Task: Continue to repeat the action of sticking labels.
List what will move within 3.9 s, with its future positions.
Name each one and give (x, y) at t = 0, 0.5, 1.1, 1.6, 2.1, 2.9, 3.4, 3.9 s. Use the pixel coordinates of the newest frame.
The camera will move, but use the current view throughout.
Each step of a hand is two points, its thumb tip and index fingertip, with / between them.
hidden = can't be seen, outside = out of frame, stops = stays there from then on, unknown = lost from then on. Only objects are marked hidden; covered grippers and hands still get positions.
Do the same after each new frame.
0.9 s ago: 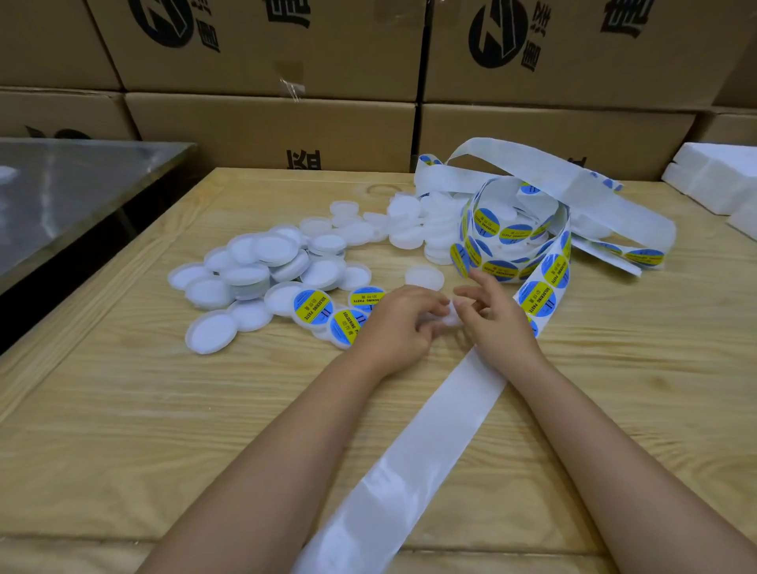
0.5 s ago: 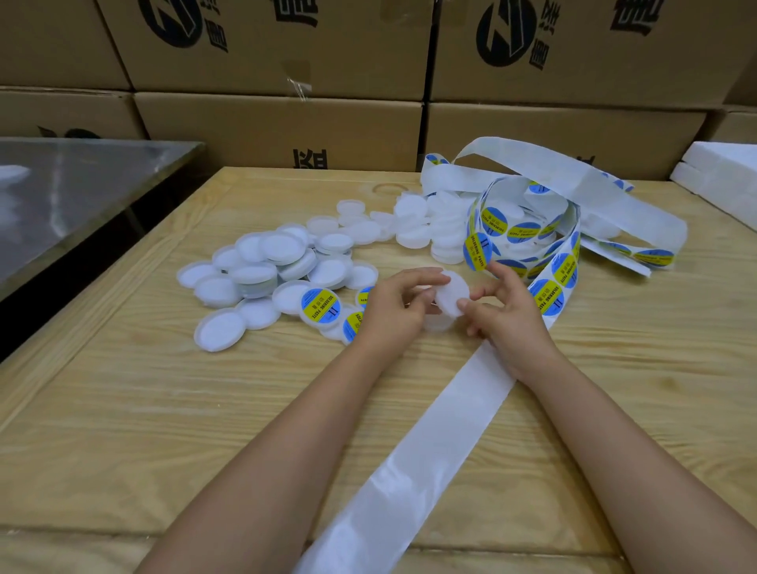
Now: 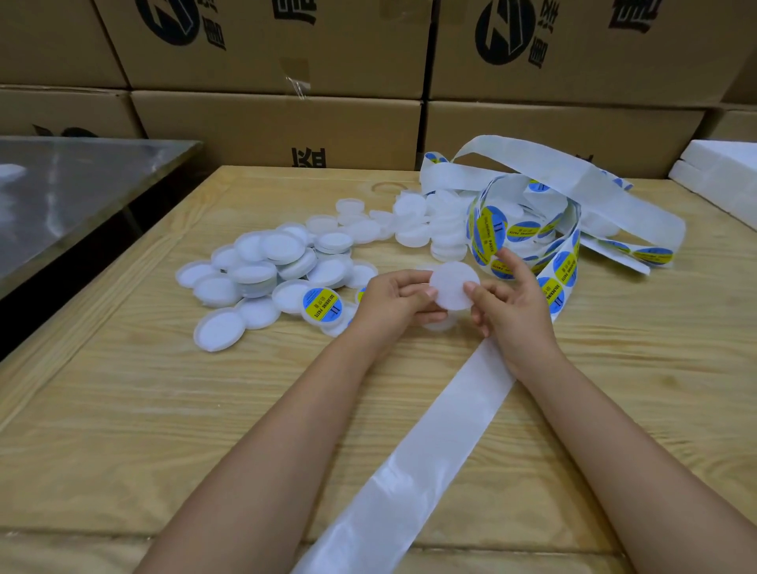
white round plastic lid: (454, 286) (447, 285) (450, 292) (450, 294) (462, 284) (467, 278) (465, 285) (485, 295)
round blue and yellow label: (490, 232) (458, 282) (453, 292) (452, 294) (462, 284) (468, 277) (465, 285) (486, 295)
left hand: (432, 292)/(438, 279) (429, 288)/(437, 278) (431, 293)/(438, 285) (435, 297)/(438, 290) (449, 292)/(445, 286) (448, 285)/(453, 275) (441, 284)/(451, 275) (461, 295)/(466, 289)
right hand: (465, 281)/(492, 246) (469, 274)/(472, 288) (463, 281)/(470, 300) (460, 282)/(464, 301) (470, 277)/(482, 258) (452, 278)/(480, 266) (485, 266)/(489, 281) (464, 272)/(495, 270)

